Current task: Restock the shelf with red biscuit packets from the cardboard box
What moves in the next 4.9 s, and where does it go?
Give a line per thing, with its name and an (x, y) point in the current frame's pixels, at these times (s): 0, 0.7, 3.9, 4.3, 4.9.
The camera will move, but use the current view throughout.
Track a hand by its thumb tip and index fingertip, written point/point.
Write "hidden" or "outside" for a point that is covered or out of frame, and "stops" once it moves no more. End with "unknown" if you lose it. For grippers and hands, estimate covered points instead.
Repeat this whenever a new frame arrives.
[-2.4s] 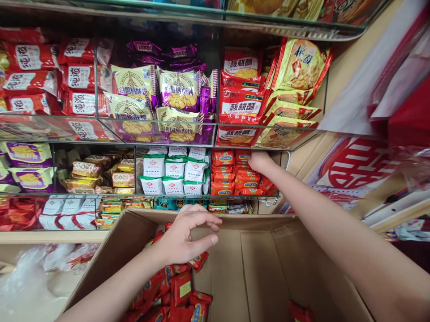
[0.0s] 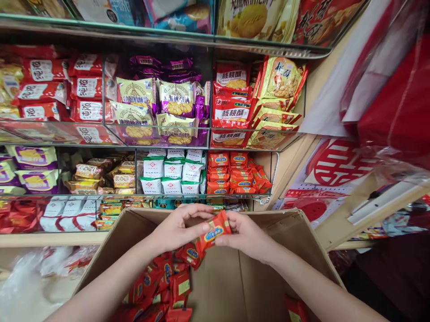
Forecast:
red biscuit packet: (295, 310) (295, 310) (295, 310) (266, 280) (230, 243)
left hand: (209, 222)/(215, 212) (210, 222)/(214, 211) (209, 229)/(215, 222) (212, 228)/(218, 221) (212, 228)/(218, 216)
right hand: (215, 245)/(213, 229) (225, 234)/(224, 207) (258, 270)/(254, 268) outside/(279, 318) (236, 251)/(231, 228)

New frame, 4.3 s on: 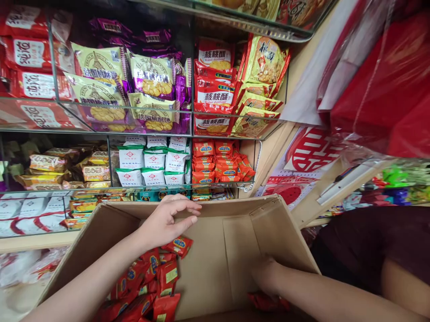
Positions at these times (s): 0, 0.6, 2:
red biscuit packet: (249, 264) (213, 229) (224, 197)
left hand: (196, 217)/(202, 210) (195, 217)/(202, 205) (194, 214)/(199, 199)
right hand: (265, 296)/(258, 290) (219, 236)/(215, 215) (230, 205)/(234, 192)

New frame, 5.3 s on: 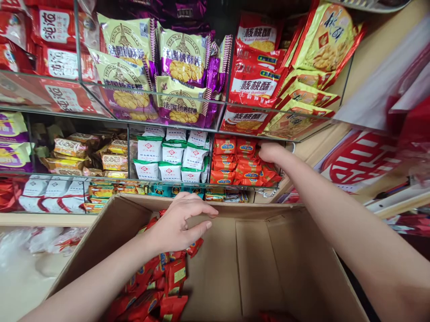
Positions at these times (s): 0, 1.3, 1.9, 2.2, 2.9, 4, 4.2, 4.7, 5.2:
red biscuit packet: (176, 274) (208, 248) (234, 204) (222, 205) (229, 213) hidden hidden hidden hidden
left hand: (209, 222)/(217, 217) (198, 200)/(213, 197) (225, 198)/(231, 205) (226, 219)/(228, 205) (228, 211)/(225, 194) (217, 221)/(225, 219) (215, 221)/(225, 221) (215, 221)/(225, 221) (216, 228)/(225, 226)
right hand: (257, 151)/(256, 149) (200, 251)/(210, 237) (253, 193)/(244, 203) (244, 198)/(241, 199) (234, 220)/(235, 204) (269, 149)/(263, 151) (266, 148)/(262, 151) (266, 149)/(264, 149) (264, 184)/(259, 183)

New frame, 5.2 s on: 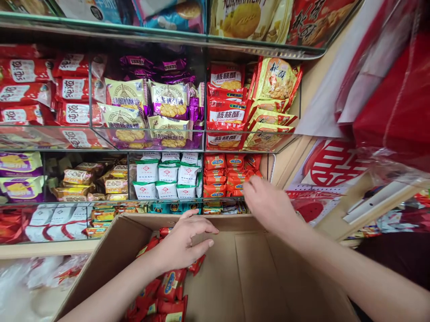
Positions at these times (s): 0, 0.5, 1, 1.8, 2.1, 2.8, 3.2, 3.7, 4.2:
red biscuit packet: (197, 264) (194, 264) (212, 258) (243, 202) (258, 164) hidden hidden hidden hidden
left hand: (209, 241)/(216, 238) (184, 274)/(197, 255) (212, 259)/(212, 252) (191, 202)/(191, 197) (192, 211)/(195, 209) stops
right hand: (250, 195)/(247, 194) (242, 294)/(238, 288) (220, 262)/(223, 260) (256, 212)/(263, 215) (263, 171)/(264, 177) unknown

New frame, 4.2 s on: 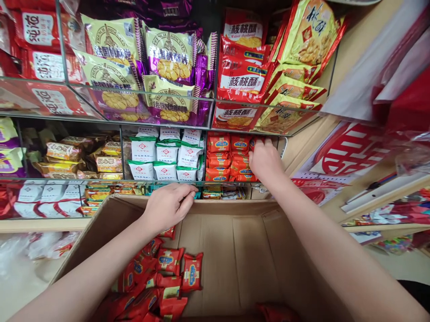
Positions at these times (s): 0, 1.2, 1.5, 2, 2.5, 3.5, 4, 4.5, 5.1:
red biscuit packet: (192, 272) (192, 272) (198, 264) (214, 245) (246, 201) hidden hidden hidden hidden
left hand: (192, 194)/(195, 194) (193, 193)/(194, 192) (195, 194)/(195, 192) (197, 191)/(198, 186) (250, 204)/(246, 190) (264, 124)/(263, 128) (275, 140)/(272, 139) (278, 129)/(266, 129) (274, 128)/(267, 116)
right hand: (252, 151)/(257, 144) (206, 285)/(203, 272) (193, 304)/(183, 283) (224, 257)/(207, 225) (256, 218)/(256, 183) (288, 258)/(278, 248) (290, 262)/(282, 254) (291, 263)/(281, 251) (290, 263)/(278, 250)

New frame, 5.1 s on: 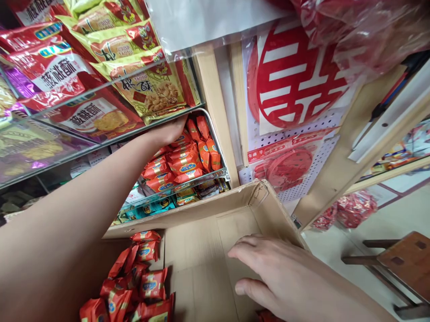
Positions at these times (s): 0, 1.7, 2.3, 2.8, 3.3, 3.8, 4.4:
red biscuit packet: hidden hidden (156, 318) (151, 272) (148, 278) (160, 237) hidden
left hand: (194, 109)/(188, 96) outside (167, 321)/(173, 289) (135, 255)/(157, 240) (155, 269)/(160, 235) (166, 239)/(171, 240) (145, 137)/(145, 130)
right hand: (243, 283)/(231, 265) (245, 271)/(238, 253) (237, 273)/(233, 252) (182, 271)/(179, 257) (187, 263)/(194, 233) (191, 252)/(202, 225) (210, 271)/(209, 280)

